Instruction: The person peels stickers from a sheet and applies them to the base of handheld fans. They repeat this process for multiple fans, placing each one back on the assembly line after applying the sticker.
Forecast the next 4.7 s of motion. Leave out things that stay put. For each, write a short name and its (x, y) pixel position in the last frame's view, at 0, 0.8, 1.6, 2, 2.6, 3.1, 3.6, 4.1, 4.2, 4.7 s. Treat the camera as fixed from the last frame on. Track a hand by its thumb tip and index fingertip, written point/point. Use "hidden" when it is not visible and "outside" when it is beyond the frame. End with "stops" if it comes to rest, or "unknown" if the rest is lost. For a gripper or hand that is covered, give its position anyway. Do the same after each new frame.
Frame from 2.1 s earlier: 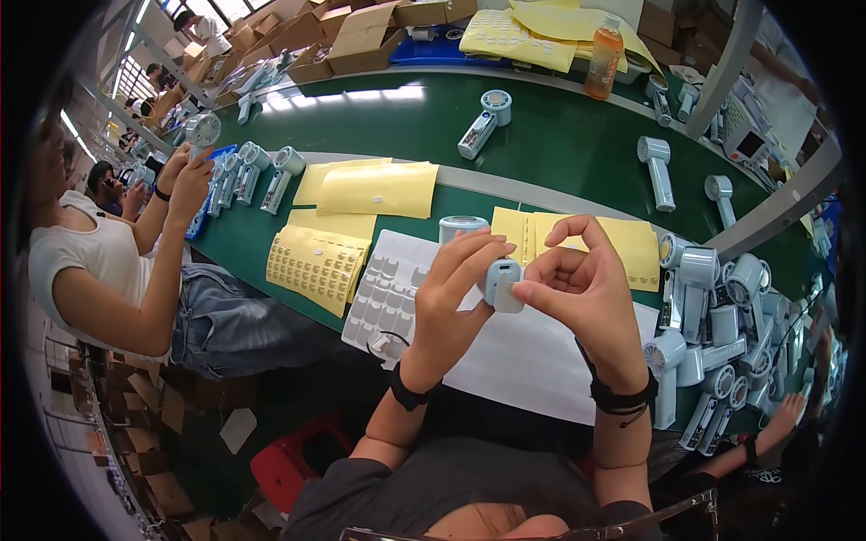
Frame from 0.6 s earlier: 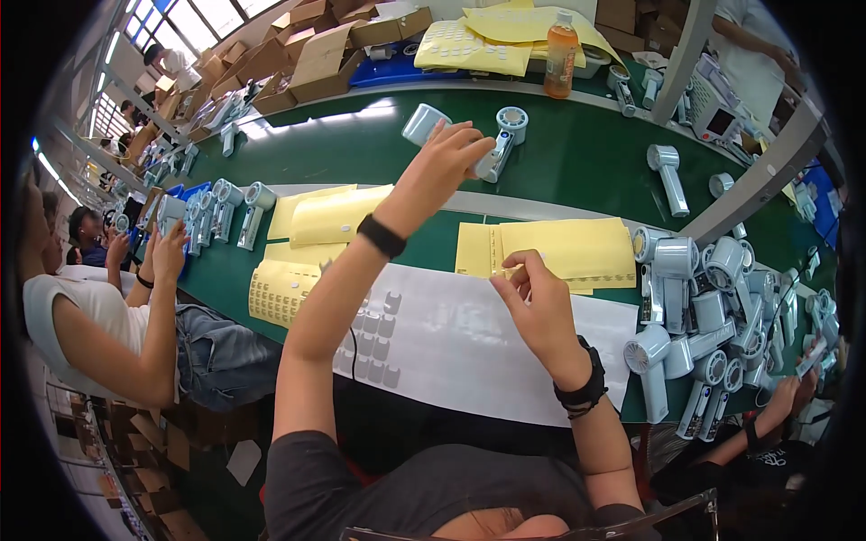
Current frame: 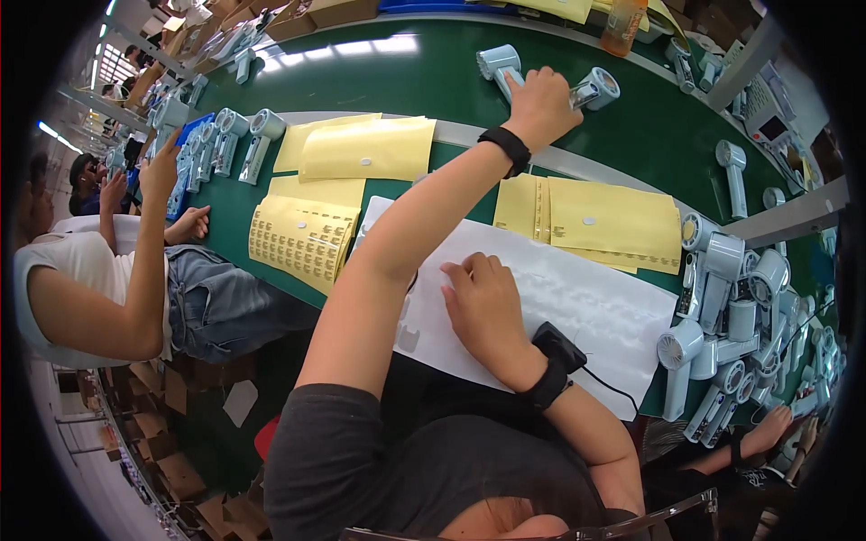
light blue handheld fan: (589, 92) (261, 212) (394, 264) (418, 271) (587, 73) (507, 73) (522, 64) stops
light blue handheld fan: (260, 142) (260, 142) (260, 142) (260, 142) (260, 142) (260, 142) (260, 142) (263, 138) (265, 137) (263, 205)
left hand: (573, 115)/(555, 88) (365, 201)/(312, 160) (469, 254)/(462, 219) (478, 259)/(475, 229) (534, 121)/(564, 105) (521, 111)/(539, 87) (288, 122)/(269, 116) (272, 149)/(260, 148) (277, 157)/(265, 157) (325, 176)/(299, 167)
right hand: (451, 286)/(450, 265) (430, 242)/(439, 232) (479, 269)/(529, 217) (490, 279)/(547, 234) (487, 274)/(510, 246) (512, 284)/(520, 273) (511, 277)/(516, 270) (514, 281)/(520, 276) (517, 281)/(522, 275) (458, 282)/(453, 268)

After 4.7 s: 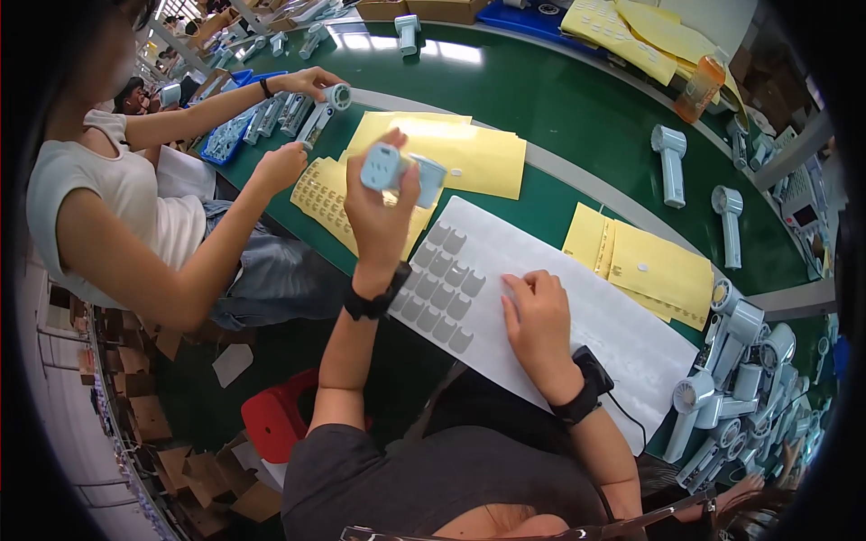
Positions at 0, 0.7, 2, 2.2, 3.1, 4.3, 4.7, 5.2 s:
light blue handheld fan: (402, 173) (450, 251) (493, 270) (504, 280) (541, 293) (537, 293) (538, 292) (582, 284)
left hand: (415, 165)/(390, 148) (483, 272)/(479, 227) (507, 313)/(514, 274) (503, 318)/(528, 285) (511, 332)/(558, 311) (525, 360)/(563, 314) (531, 362)/(556, 310) (531, 306)/(571, 305)
right hand: (510, 297)/(511, 283) (489, 285)/(495, 277) (511, 300)/(558, 273) (545, 299)/(579, 283) (616, 273)/(624, 271) (551, 343)/(560, 337) (578, 326)/(585, 324) (631, 315)/(633, 316)

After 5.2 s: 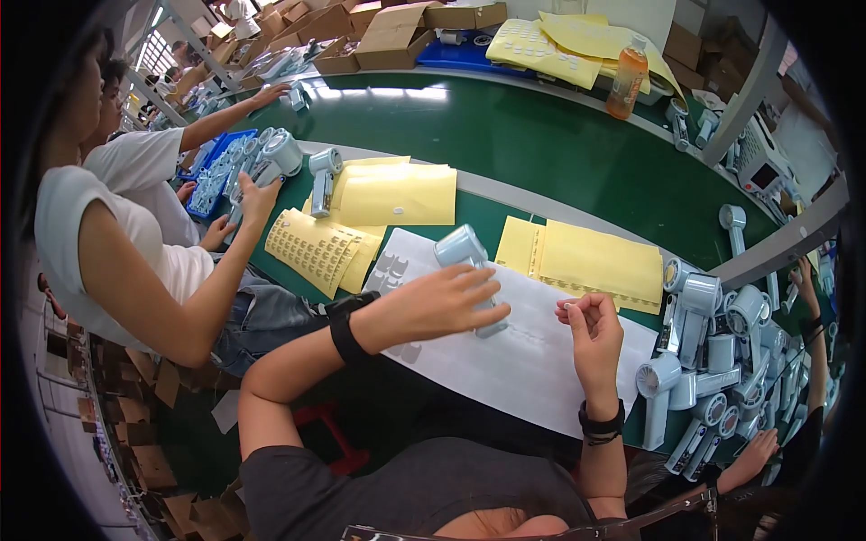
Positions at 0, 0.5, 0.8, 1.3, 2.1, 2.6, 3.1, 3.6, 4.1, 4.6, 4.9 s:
light blue handheld fan: (472, 276) (502, 144) (659, 231) stops
light blue handheld fan: (322, 180) (322, 180) (322, 180) (321, 175) (495, 137) (486, 170) stops
light blue handheld fan: hidden (275, 178) (275, 178) (275, 178) (275, 178) (275, 178) (272, 163) (317, 258) (314, 311) (334, 300) (340, 304)
left hand: (468, 313)/(503, 307) (534, 174)/(555, 174) (372, 165)/(359, 141) (325, 197)/(310, 183) (529, 166)/(504, 140) (296, 180)/(281, 179) (287, 173)/(266, 168) (374, 247)/(305, 226) (343, 308)/(300, 289) (370, 316)/(335, 283) (376, 321)/(340, 286)
right hand: (568, 308)/(572, 309) (579, 309)/(585, 308) (589, 306)/(597, 305) (575, 264)/(583, 264) (584, 262)/(590, 260) (588, 260)/(594, 259) (585, 262)/(591, 260) (553, 273)/(555, 264) (434, 330)/(428, 316) (419, 331)/(420, 322) (415, 321)/(416, 314)

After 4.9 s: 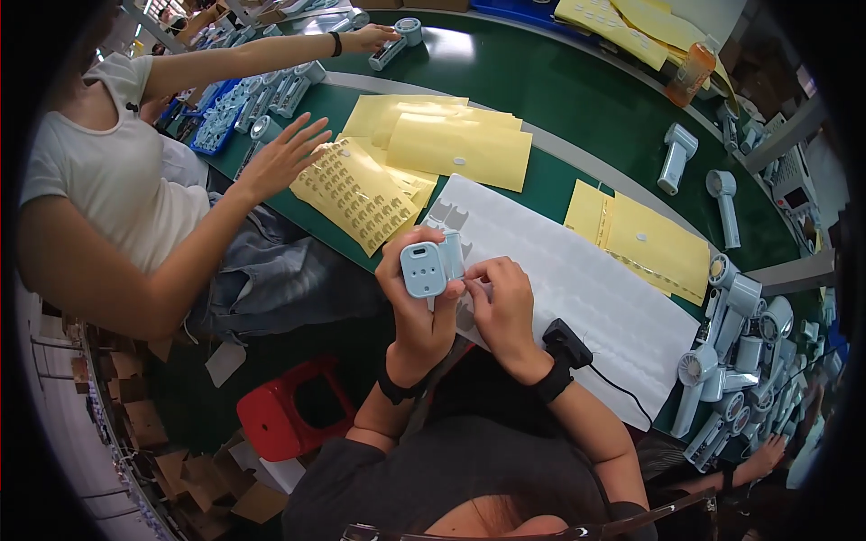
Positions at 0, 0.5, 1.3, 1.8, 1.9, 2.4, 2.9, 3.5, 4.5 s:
light blue handheld fan: (432, 265) (509, 282) (523, 282) (545, 271) (561, 258) (621, 182) (672, 154) (693, 171) (693, 171)
light blue handheld fan: (395, 43) (395, 43) (395, 43) (395, 43) (395, 43) (395, 43) (395, 43) (508, 58) (631, 284)
left hand: (459, 286)/(408, 237) (527, 301)/(517, 264) (540, 300)/(534, 268) (559, 299)/(573, 264) (570, 291)/(597, 258) (596, 214)/(617, 153) (479, 142)/(457, 121) (484, 93)/(462, 80) (548, 349)/(561, 334)
right hand: (471, 282)/(473, 274) (545, 301)/(571, 270) (546, 302)/(589, 271) (571, 289)/(584, 252) (593, 278)/(587, 240) (647, 189)/(627, 175) (652, 186)/(658, 171) (631, 237)/(640, 221) (624, 233)/(653, 205)

